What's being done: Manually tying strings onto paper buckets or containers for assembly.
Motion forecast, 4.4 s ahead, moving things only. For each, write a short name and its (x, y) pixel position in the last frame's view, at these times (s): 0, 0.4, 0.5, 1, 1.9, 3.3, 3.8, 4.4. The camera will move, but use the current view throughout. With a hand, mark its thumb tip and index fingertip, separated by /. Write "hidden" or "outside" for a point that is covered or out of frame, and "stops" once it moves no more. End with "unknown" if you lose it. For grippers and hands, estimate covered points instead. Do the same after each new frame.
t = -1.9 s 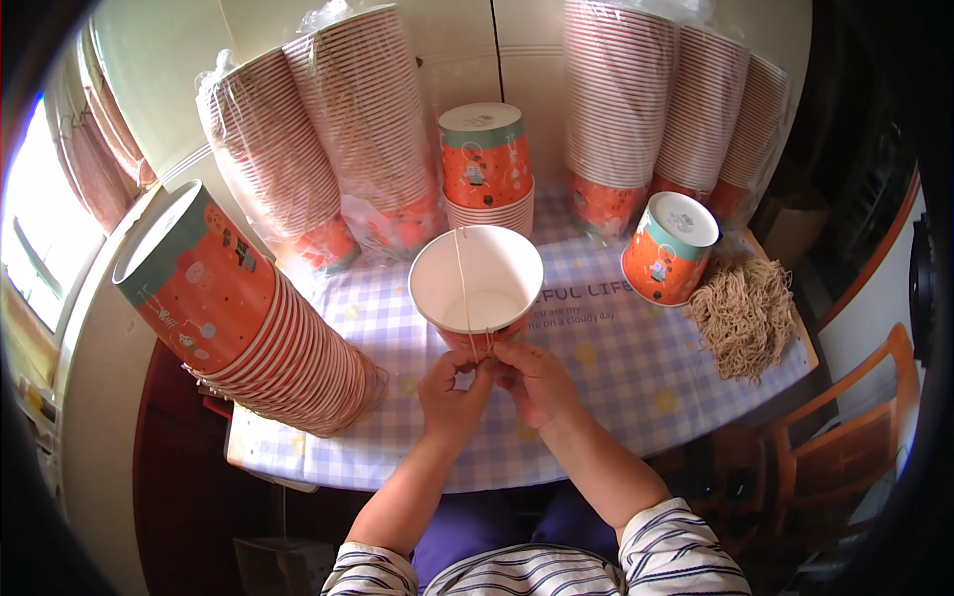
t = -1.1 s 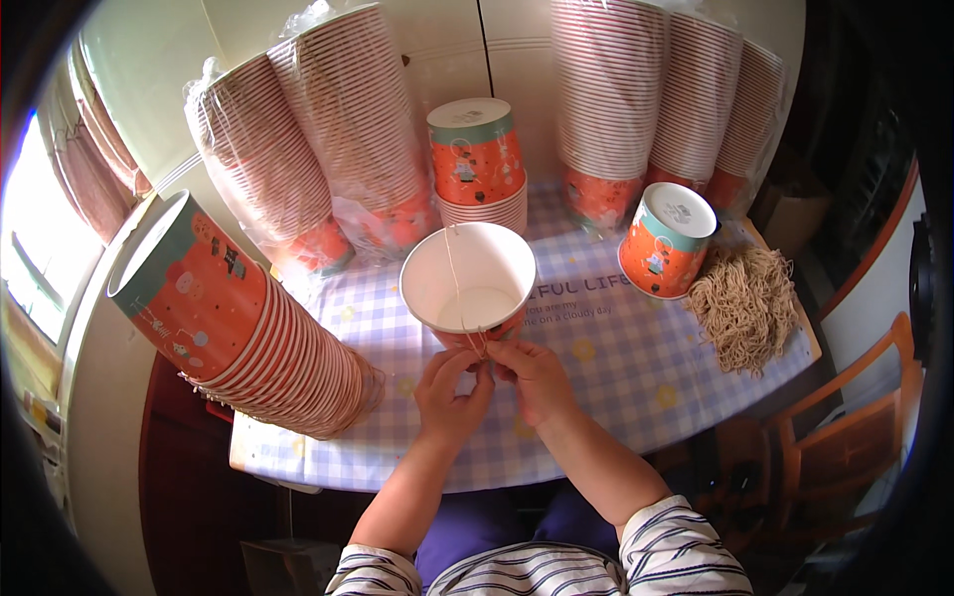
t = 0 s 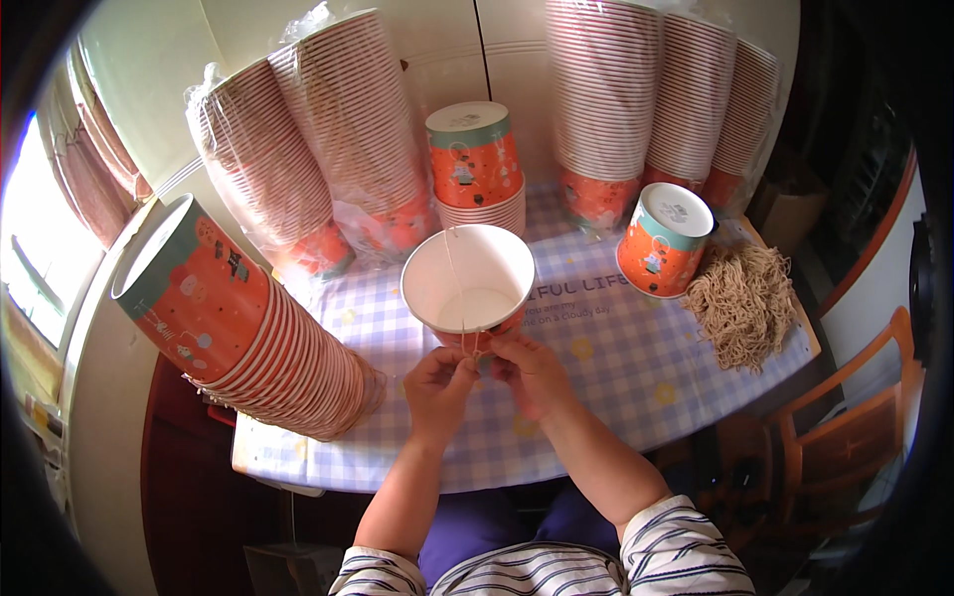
left hand: (468, 359)/(470, 358) (465, 356)/(468, 353) (467, 356)/(468, 352) (472, 355)/(473, 351) (471, 358)/(473, 345) stops

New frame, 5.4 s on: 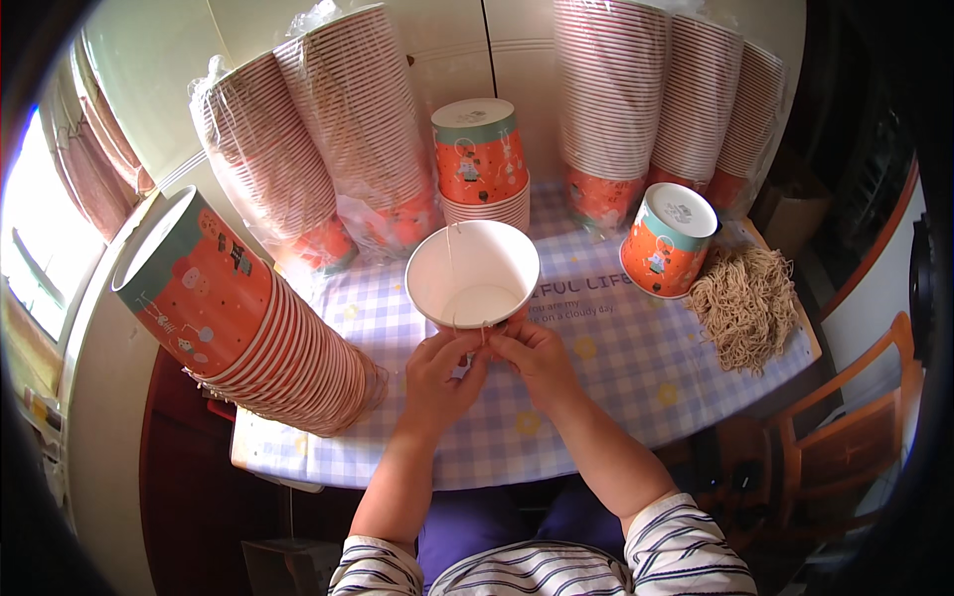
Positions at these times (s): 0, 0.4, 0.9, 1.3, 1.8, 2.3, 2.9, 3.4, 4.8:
thin twine string: (453, 308) (454, 308) (454, 307) (453, 307) (451, 307) (454, 307) (450, 307) (432, 304) (416, 303)
left hand: (482, 356)/(479, 340) (478, 356)/(476, 341) (477, 356)/(475, 343) (474, 355)/(474, 348) (477, 357)/(477, 352) (473, 358)/(474, 348) (470, 361)/(472, 352) (459, 360)/(459, 355) (479, 354)/(477, 345)
right hand: (495, 336)/(490, 339) (497, 334)/(492, 337) (500, 335)/(491, 334) (498, 331)/(494, 338) (499, 333)/(492, 332) (502, 330)/(494, 331) (484, 351)/(479, 344) (506, 328)/(502, 327) (487, 342)/(482, 338)

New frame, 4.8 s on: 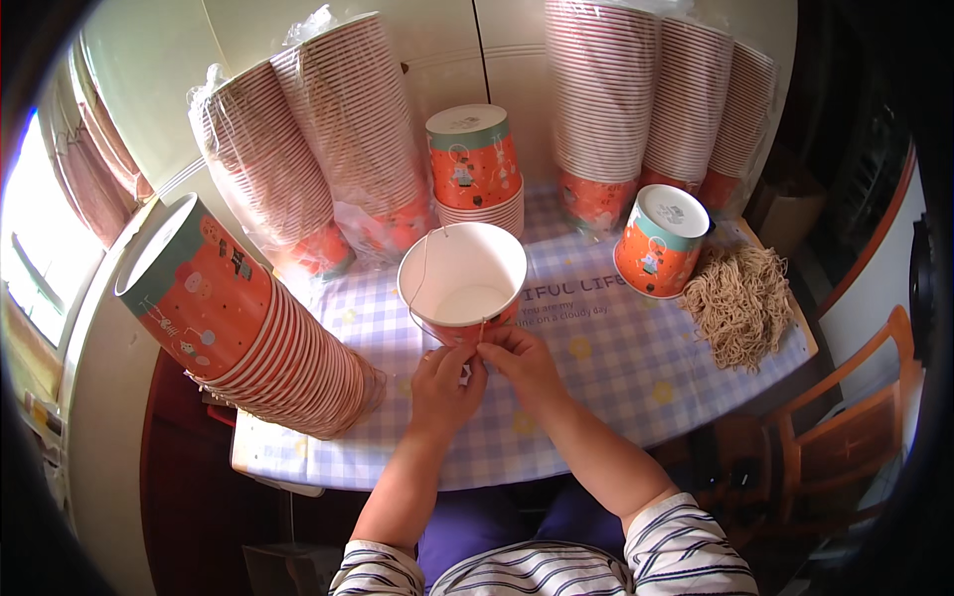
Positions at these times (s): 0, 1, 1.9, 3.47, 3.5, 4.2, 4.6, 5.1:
thin twine string: (413, 307) (416, 308) (424, 288) (412, 298) (412, 298) (419, 292) stops
left hand: (474, 355)/(473, 347) (481, 368)/(484, 362) (454, 335)/(458, 314) (477, 334)/(485, 306) (477, 335)/(485, 306) (470, 336)/(483, 306) stops

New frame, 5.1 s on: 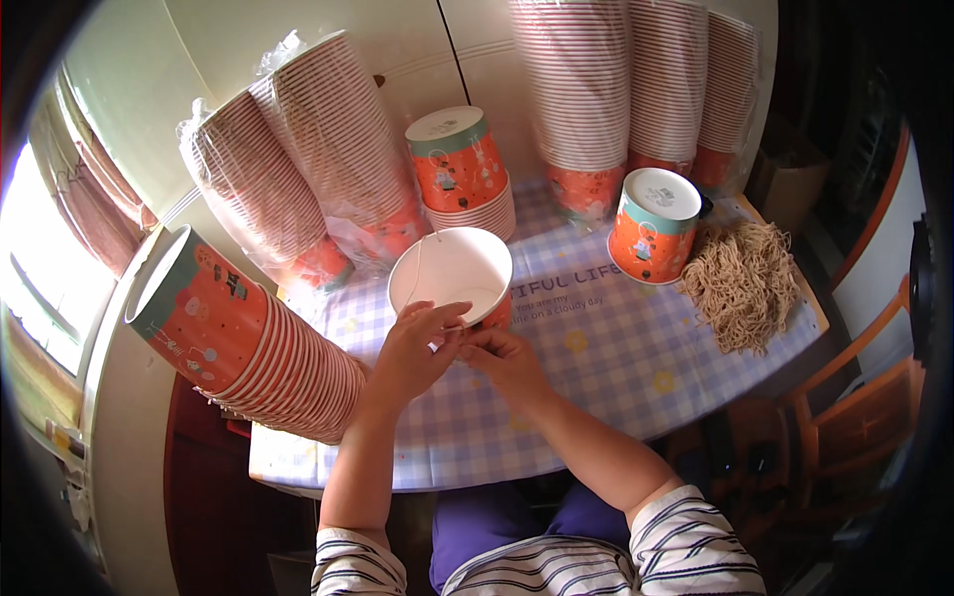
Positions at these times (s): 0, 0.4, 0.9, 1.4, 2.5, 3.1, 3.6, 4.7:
orange paper bucket with white interior: (450, 285) (451, 284) (448, 286) (453, 295) (465, 296) (463, 299) (465, 299) (469, 293)
thin twine string: (411, 295) (414, 295) (409, 297) (445, 315) (510, 289) (516, 307) (518, 307) (522, 302)
left hand: (457, 333)/(467, 305) (461, 340)/(468, 306) (462, 343)/(470, 312) (437, 347)/(454, 334) (482, 348)/(483, 328) (498, 340)/(493, 324) (499, 339)/(499, 316) (510, 331)/(517, 305)
right hand: (463, 346)/(458, 346) (463, 350)/(459, 347) (462, 351)/(458, 348) (489, 352)/(488, 355) (514, 315)/(509, 318) (517, 320)/(510, 325) (518, 325)/(513, 326) (512, 328)/(504, 325)

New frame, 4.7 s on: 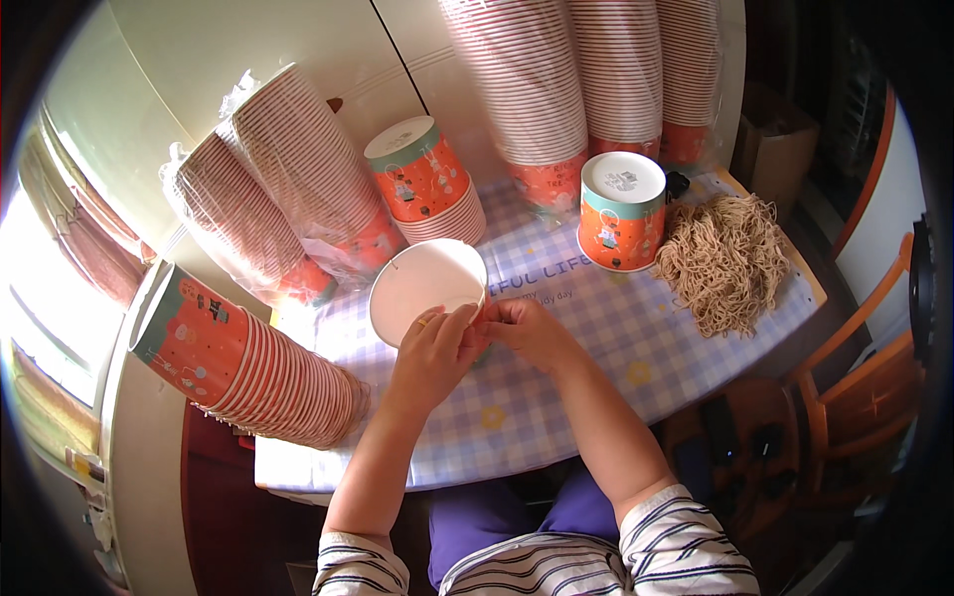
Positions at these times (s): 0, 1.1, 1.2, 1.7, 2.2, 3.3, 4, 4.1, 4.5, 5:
orange paper bucket with white interior: (429, 298) (435, 306) (435, 306) (445, 316) (426, 344) (424, 336) (425, 325) (424, 325) stops
left hand: (470, 332)/(472, 307) (415, 345)/(392, 326) (405, 331)/(379, 314) (394, 327)/(381, 305) (373, 344)/(363, 332) (391, 327)/(385, 310) (437, 378)/(437, 365) stops
right hand: (478, 329)/(472, 326) (534, 280)/(527, 282) (540, 274)/(533, 275) (530, 270)/(513, 278) (495, 312)/(493, 299) (475, 374)/(465, 352) (453, 379)/(458, 373) stops

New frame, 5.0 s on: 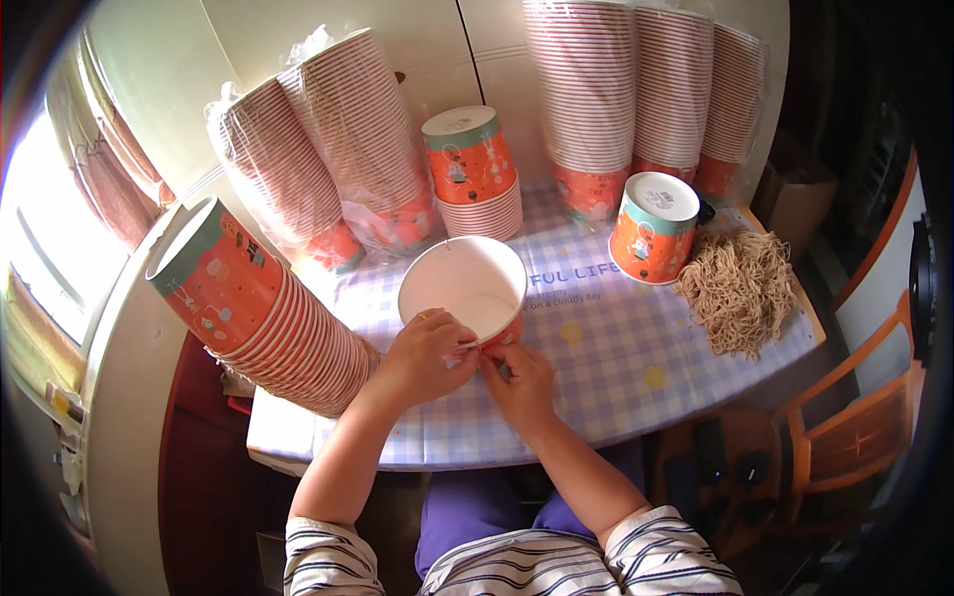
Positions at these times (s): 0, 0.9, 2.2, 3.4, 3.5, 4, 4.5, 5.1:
orange paper bucket with white interior: (464, 298) (465, 295) (456, 301) (457, 293) (458, 293) (455, 296) (464, 275) (281, 133)
left hand: (472, 356)/(471, 341) (476, 351)/(481, 329) (477, 353)/(478, 339) (504, 316)/(488, 318) (504, 316)/(488, 318) (454, 344)/(443, 330) (449, 302)/(448, 292) (470, 334)/(464, 323)
right hand: (483, 359)/(490, 359) (481, 360)/(484, 353) (504, 319)/(508, 311) (501, 327)/(506, 327) (501, 327)/(506, 327) (498, 348)/(519, 345) (491, 343)/(507, 324) (439, 130)/(436, 108)

